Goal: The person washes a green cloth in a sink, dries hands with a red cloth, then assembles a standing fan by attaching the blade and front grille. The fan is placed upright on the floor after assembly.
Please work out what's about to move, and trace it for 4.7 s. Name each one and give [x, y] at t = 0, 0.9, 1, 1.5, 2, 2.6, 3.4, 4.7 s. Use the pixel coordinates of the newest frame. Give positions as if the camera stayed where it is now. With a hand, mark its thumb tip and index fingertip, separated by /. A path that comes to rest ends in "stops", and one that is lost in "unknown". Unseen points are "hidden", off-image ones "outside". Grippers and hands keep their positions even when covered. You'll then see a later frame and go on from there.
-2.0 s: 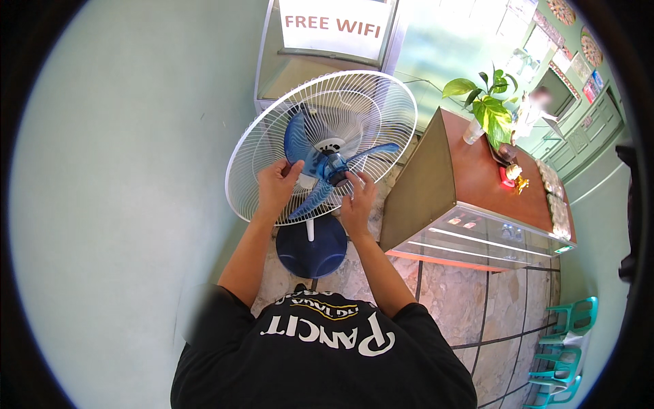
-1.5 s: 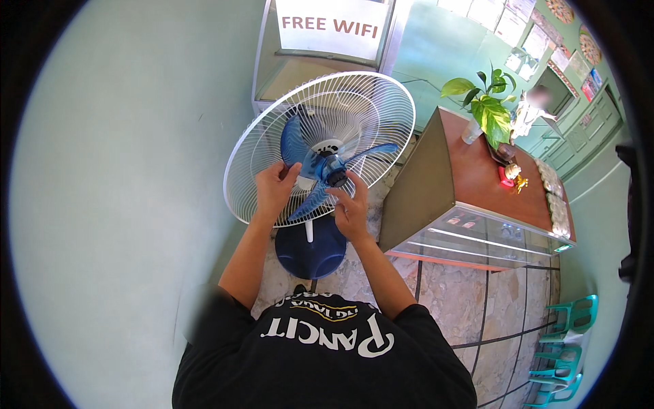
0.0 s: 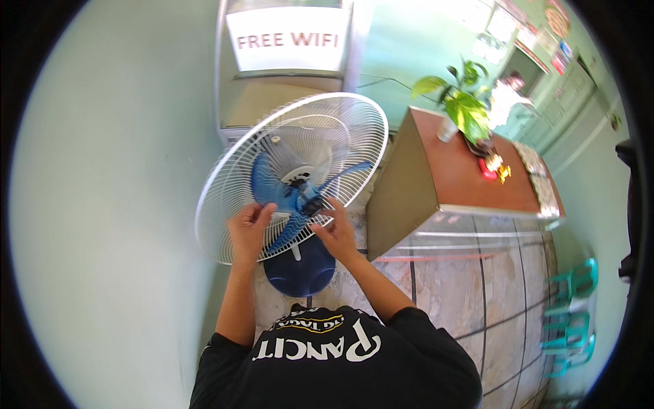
white wire front fan grille with navy center: hidden outside outside outside outside outside [293, 275] [308, 189]
dark blue fan blade locking cap: [312, 207] [300, 189] stops
left hand: [273, 208]/[269, 212] outside outside outside outside outside [250, 408]/[245, 389] [238, 284]/[218, 277]
right hand: [317, 223]/[329, 203] [295, 330]/[299, 336] [297, 350]/[302, 353] outside outside unknown

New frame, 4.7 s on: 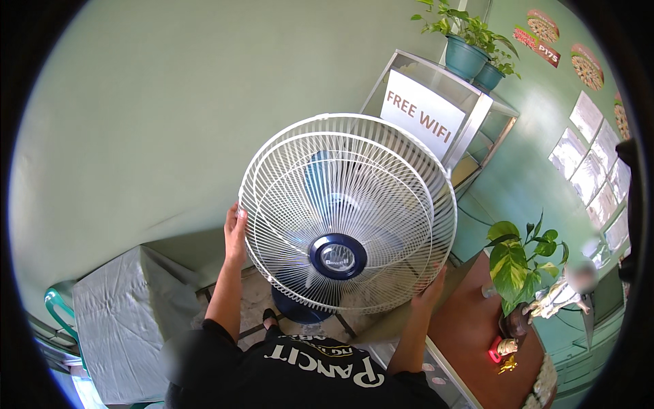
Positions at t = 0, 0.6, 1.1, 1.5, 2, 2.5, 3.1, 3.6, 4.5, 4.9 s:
white wire front fan grille with navy center: [344, 223] [343, 213] [340, 227] [336, 227] [337, 227] [335, 216] [335, 217] [336, 217] [339, 217] [334, 212]
left hand: [243, 210]/[241, 202] [208, 205]/[227, 200] [247, 210]/[244, 205] [244, 218]/[242, 213] [250, 223]/[249, 214] [253, 213]/[243, 199] [251, 212]/[247, 198] [254, 213]/[249, 201] [260, 216]/[254, 202] [248, 157]/[261, 166]
right hand: [444, 269]/[434, 266] [438, 279]/[436, 266] [432, 259]/[436, 250] [430, 257]/[438, 244] [424, 258]/[435, 247] [420, 247]/[430, 238] [439, 224]/[434, 223] [451, 239]/[445, 228] [432, 231]/[438, 220] [431, 231]/[436, 222]

